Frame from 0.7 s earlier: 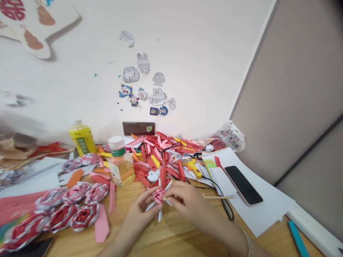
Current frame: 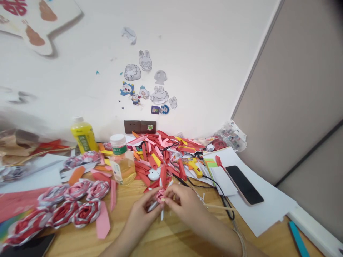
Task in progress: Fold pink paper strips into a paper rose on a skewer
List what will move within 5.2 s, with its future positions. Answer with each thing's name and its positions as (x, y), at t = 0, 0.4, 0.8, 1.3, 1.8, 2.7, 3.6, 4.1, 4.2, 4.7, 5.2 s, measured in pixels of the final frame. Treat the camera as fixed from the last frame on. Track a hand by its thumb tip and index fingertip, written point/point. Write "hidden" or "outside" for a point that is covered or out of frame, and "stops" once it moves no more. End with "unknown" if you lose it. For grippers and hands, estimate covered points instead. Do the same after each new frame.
wooden skewer: (206, 206) (205, 201) (203, 201) (208, 198) (202, 201) (204, 203) stops
right hand: (166, 200)/(162, 198) (167, 199)/(165, 204) stops

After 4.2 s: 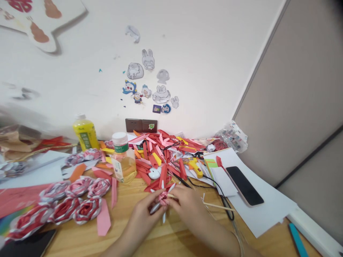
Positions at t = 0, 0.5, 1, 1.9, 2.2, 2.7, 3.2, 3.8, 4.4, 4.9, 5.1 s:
wooden skewer: (205, 204) (204, 204) (205, 204) (205, 204) (204, 203) (205, 203) (204, 203) (205, 204) (216, 206) (205, 192) (204, 187)
left hand: (165, 205)/(167, 192) (165, 206)/(167, 192) (165, 205)/(167, 192) (165, 205)/(167, 192) (165, 206)/(167, 193) (165, 206)/(167, 192) (166, 205)/(168, 192) (165, 207)/(167, 192) (170, 208)/(169, 191) (170, 211)/(171, 197) (170, 210)/(171, 198)
right hand: (167, 199)/(166, 202) (167, 198)/(166, 202) (166, 200)/(167, 202) (168, 199)/(168, 202) (170, 198)/(168, 201) (169, 199)/(169, 203) (171, 199)/(170, 202) (168, 200)/(169, 203) (174, 190)/(170, 191) (170, 202)/(169, 202) (170, 201)/(172, 203)

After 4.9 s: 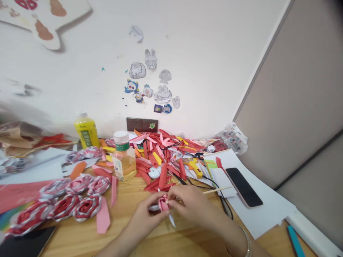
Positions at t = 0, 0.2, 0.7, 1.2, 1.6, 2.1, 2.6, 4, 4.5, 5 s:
right hand: (170, 202)/(169, 202) (170, 201)/(171, 203) (169, 201)/(171, 204) (170, 203)/(170, 206) (170, 204)/(170, 206) (170, 203)/(170, 209) (170, 207)/(170, 208) (170, 207)/(172, 210) (170, 208)/(172, 211) (173, 209)/(172, 212)

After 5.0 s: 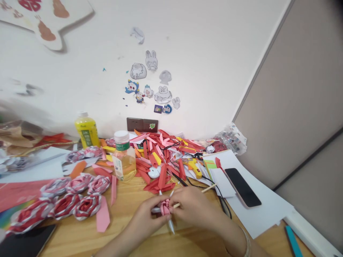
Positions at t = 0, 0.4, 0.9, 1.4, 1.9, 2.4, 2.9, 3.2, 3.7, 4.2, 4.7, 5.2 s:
pink paper rose with white spokes: (166, 208) (166, 208) (166, 207) (166, 207) (166, 207) (166, 210) (166, 204) (167, 203) (165, 191) (160, 194) (161, 198) (163, 201)
wooden skewer: (203, 191) (202, 192) (202, 192) (202, 192) (203, 193) (202, 194) (208, 190) (211, 192) (207, 192) (202, 195) stops
left hand: (170, 217)/(174, 202) (169, 216)/(174, 201) (170, 216)/(175, 202) (169, 216)/(174, 200) (170, 215)/(175, 200) (170, 218)/(176, 202) (172, 212)/(167, 196) (170, 211)/(166, 201) (163, 196)/(165, 186) (163, 199)/(162, 187) (160, 203)/(164, 190) (162, 205)/(169, 193)
right hand: (172, 208)/(171, 212) (171, 208)/(171, 211) (170, 210)/(173, 213) (171, 207)/(174, 212) (170, 208)/(172, 213) (169, 209)/(170, 211) (174, 200)/(171, 201) (174, 197)/(171, 197) (175, 188)/(175, 192) (170, 194)/(170, 198) (167, 199)/(165, 201) (171, 200)/(167, 205)

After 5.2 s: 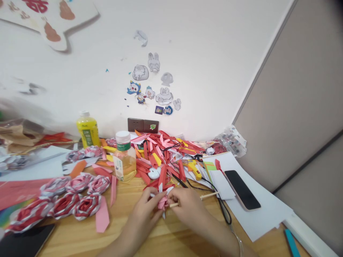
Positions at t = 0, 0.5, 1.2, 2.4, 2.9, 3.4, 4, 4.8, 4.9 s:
pink paper rose with white spokes: (163, 202) (161, 194) (166, 189) (163, 200) stops
wooden skewer: (202, 198) (204, 195) (202, 194) (207, 200) (204, 194) (204, 196) (206, 194) (213, 206) (213, 204)
left hand: (162, 206)/(169, 194) (163, 199)/(158, 187) (161, 190)/(162, 184) (172, 204)/(168, 195) stops
right hand: (171, 201)/(167, 207) (172, 196)/(166, 194) (174, 198)/(174, 199) (170, 197)/(170, 197) (170, 200)/(169, 202) stops

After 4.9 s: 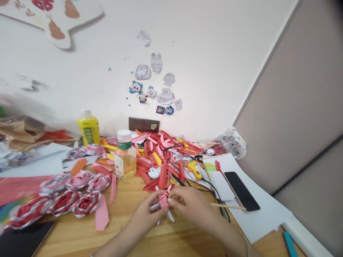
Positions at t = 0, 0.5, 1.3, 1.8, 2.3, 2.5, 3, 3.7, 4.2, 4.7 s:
wooden skewer: (213, 205) (223, 217) (207, 200) (210, 195) (210, 195) (208, 194) (208, 195) (204, 197) stops

